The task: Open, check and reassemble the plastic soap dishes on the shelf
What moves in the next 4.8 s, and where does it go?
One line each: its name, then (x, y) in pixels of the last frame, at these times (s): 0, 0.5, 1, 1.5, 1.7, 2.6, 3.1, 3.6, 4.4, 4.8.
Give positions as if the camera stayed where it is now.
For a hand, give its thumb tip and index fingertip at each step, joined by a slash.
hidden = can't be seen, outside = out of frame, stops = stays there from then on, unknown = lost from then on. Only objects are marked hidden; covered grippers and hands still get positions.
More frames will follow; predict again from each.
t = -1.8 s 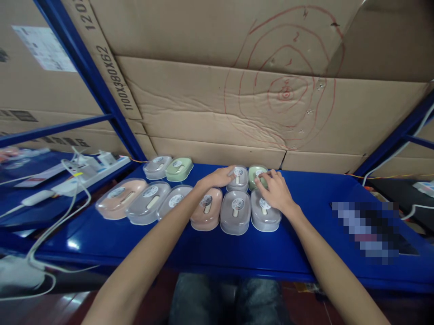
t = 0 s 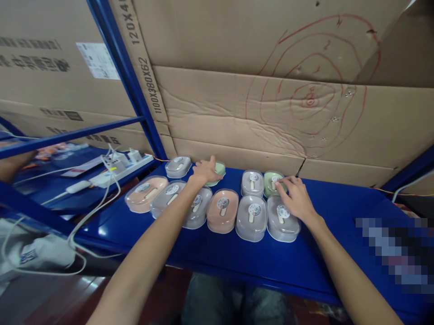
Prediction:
green soap dish body: (214, 173) (282, 167) (276, 178) (268, 176) (270, 179) (242, 164) (241, 164) (241, 165) (242, 164) (246, 167)
clear lid of green soap dish: (215, 171) (281, 166) (274, 180) (277, 176) (277, 177) (295, 174) (296, 175) (296, 175) (308, 169) (307, 187)
left hand: (223, 178)/(213, 163) (282, 184)/(275, 151) (264, 160)/(272, 168) (274, 171)/(270, 167) (281, 179)/(273, 165) (234, 150)/(244, 155) (231, 151)/(243, 156) (230, 151)/(242, 156) (232, 151)/(244, 156) (237, 152)/(248, 159)
right hand: (277, 184)/(276, 185) (282, 181)/(279, 170) (288, 185)/(282, 174) (285, 181)/(290, 163) (277, 186)/(285, 162) (318, 170)/(289, 164) (322, 170)/(288, 164) (322, 170)/(287, 164) (309, 168)/(311, 158) (301, 187)/(314, 186)

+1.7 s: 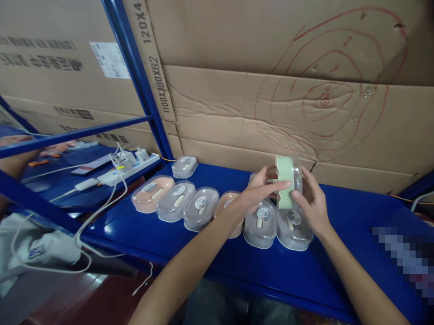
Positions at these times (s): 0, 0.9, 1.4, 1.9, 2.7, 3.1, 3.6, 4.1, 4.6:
green soap dish body: (285, 182) (254, 166) (253, 166) (253, 167) (254, 166) (259, 169) (264, 169) (290, 181) (298, 177)
clear lid of green soap dish: (297, 181) (314, 179) (316, 179) (316, 179) (327, 174) (320, 192) (329, 201) stops
left hand: (296, 183)/(285, 168) (244, 151)/(254, 156) (240, 152)/(252, 157) (240, 152)/(252, 157) (241, 152)/(254, 157) (248, 152)/(259, 160) (260, 154)/(266, 162) (297, 185)/(286, 172) (287, 173)/(282, 173)
right hand: (290, 190)/(298, 165) (336, 174)/(301, 167) (340, 175)/(301, 167) (339, 174)/(299, 167) (323, 171)/(324, 161) (312, 191)/(325, 191) (304, 183)/(309, 175) (285, 199)/(285, 171) (305, 181)/(289, 170)

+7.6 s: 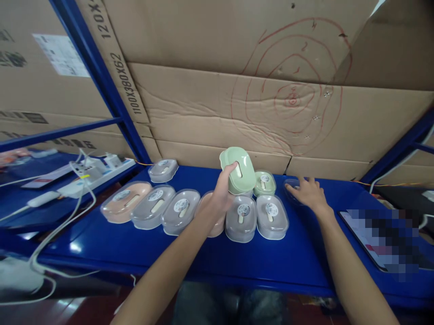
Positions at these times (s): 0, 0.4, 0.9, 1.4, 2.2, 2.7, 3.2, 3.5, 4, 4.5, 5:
green soap dish body: (239, 170) (228, 169) (252, 175) (247, 176) (243, 177) (238, 167) (206, 182) (215, 187) (215, 181) stops
clear lid of green soap dish: (294, 185) (295, 171) (264, 178) (260, 178) (246, 179) (241, 167) (212, 177) (217, 182) stops
grey soap dish body: (163, 172) (163, 172) (163, 172) (163, 172) (163, 172) (163, 172) (163, 172) (163, 172) (161, 172) (168, 169) (207, 140)
clear lid of grey soap dish: (163, 168) (163, 168) (163, 168) (163, 168) (163, 168) (163, 168) (163, 168) (163, 168) (167, 166) (170, 165) (206, 138)
left hand: (240, 161)/(243, 162) (225, 154)/(241, 156) (256, 168)/(261, 167) unknown
right hand: (287, 184)/(296, 179) (285, 173)/(295, 164) (253, 190)/(271, 159) (251, 192)/(267, 160) (261, 181)/(257, 178) (270, 173)/(267, 171) (251, 197)/(254, 181) (250, 198)/(253, 182) (250, 198)/(251, 184) (250, 197)/(252, 184) (260, 182)/(261, 167)

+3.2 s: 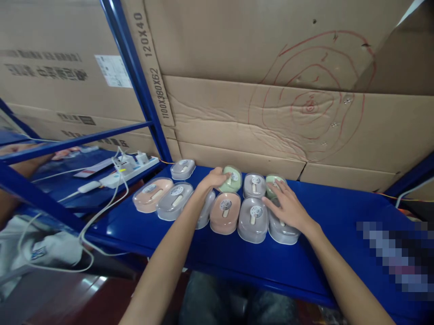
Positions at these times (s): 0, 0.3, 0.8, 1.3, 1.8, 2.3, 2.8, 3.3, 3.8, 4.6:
grey soap dish body: (182, 171) (182, 171) (182, 170) (187, 168) (229, 144) (284, 178) (259, 184) (244, 173) (251, 177) (263, 184)
clear lid of grey soap dish: (182, 167) (182, 167) (186, 166) (189, 165) (229, 141) (285, 178) (267, 184) (299, 177) (281, 178) (272, 184)
left hand: (236, 175)/(229, 174) (234, 180)/(227, 182) (205, 167)/(195, 160) (195, 170)/(185, 160) (226, 156)/(220, 137) (266, 173)/(264, 158) (266, 172)/(263, 158) (231, 153)/(250, 158) unknown
right hand: (263, 199)/(267, 185) (262, 200)/(265, 185) (262, 200)/(263, 188) (262, 200)/(264, 188) (273, 186)/(275, 171) (286, 188)/(281, 172) (268, 200)/(281, 167) (315, 177)/(291, 162) (285, 183)/(287, 164) (264, 196)/(277, 169)

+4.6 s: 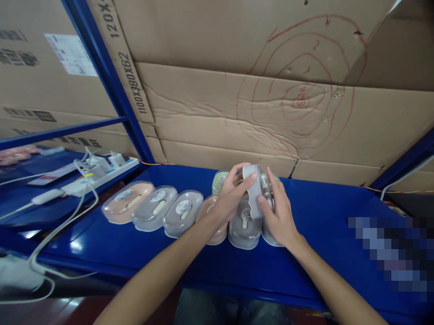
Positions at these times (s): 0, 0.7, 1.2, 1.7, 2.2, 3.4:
grey soap dish body: (254, 190) (264, 188) (281, 178) (277, 180) (266, 187) (265, 187)
clear lid of grey soap dish: (265, 190) (275, 188) (293, 175) (289, 177) (276, 185) (276, 185)
cream soap dish tray: hidden (257, 187) (248, 178) (253, 181) (258, 188) (258, 186)
left hand: (258, 172)/(251, 167) (265, 182)/(256, 160) (248, 163)/(244, 158) (254, 168)/(249, 158) (267, 186)/(258, 160) (272, 191)/(255, 158)
right hand: (256, 198)/(269, 167) (263, 194)/(273, 165) (293, 175)/(279, 166) (284, 183)/(280, 164) (265, 196)/(278, 167) (275, 192)/(277, 167)

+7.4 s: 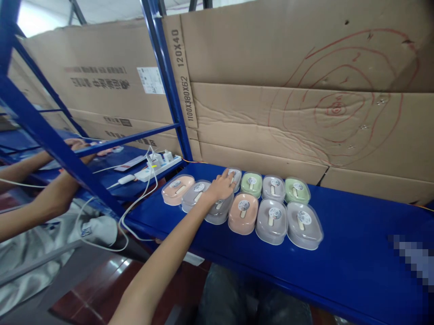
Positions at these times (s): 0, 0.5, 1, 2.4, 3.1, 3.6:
large grey soap dish with clear lid: (304, 226) (304, 226) (302, 221) (358, 209) (344, 199) (344, 199)
large grey soap dish with clear lid: (272, 221) (272, 221) (272, 221) (326, 204) (316, 196) (315, 195)
pink soap dish with clear lid: (243, 214) (243, 214) (243, 214) (246, 215) (248, 214) (260, 223)
large grey soap dish with clear lid: (219, 210) (219, 210) (219, 210) (221, 206) (222, 206) (234, 212)
left hand: (235, 182)/(234, 173) (234, 182)/(235, 173) (230, 198)/(226, 178) (240, 231)/(245, 205) (257, 228)/(246, 198) (266, 243)/(257, 207)

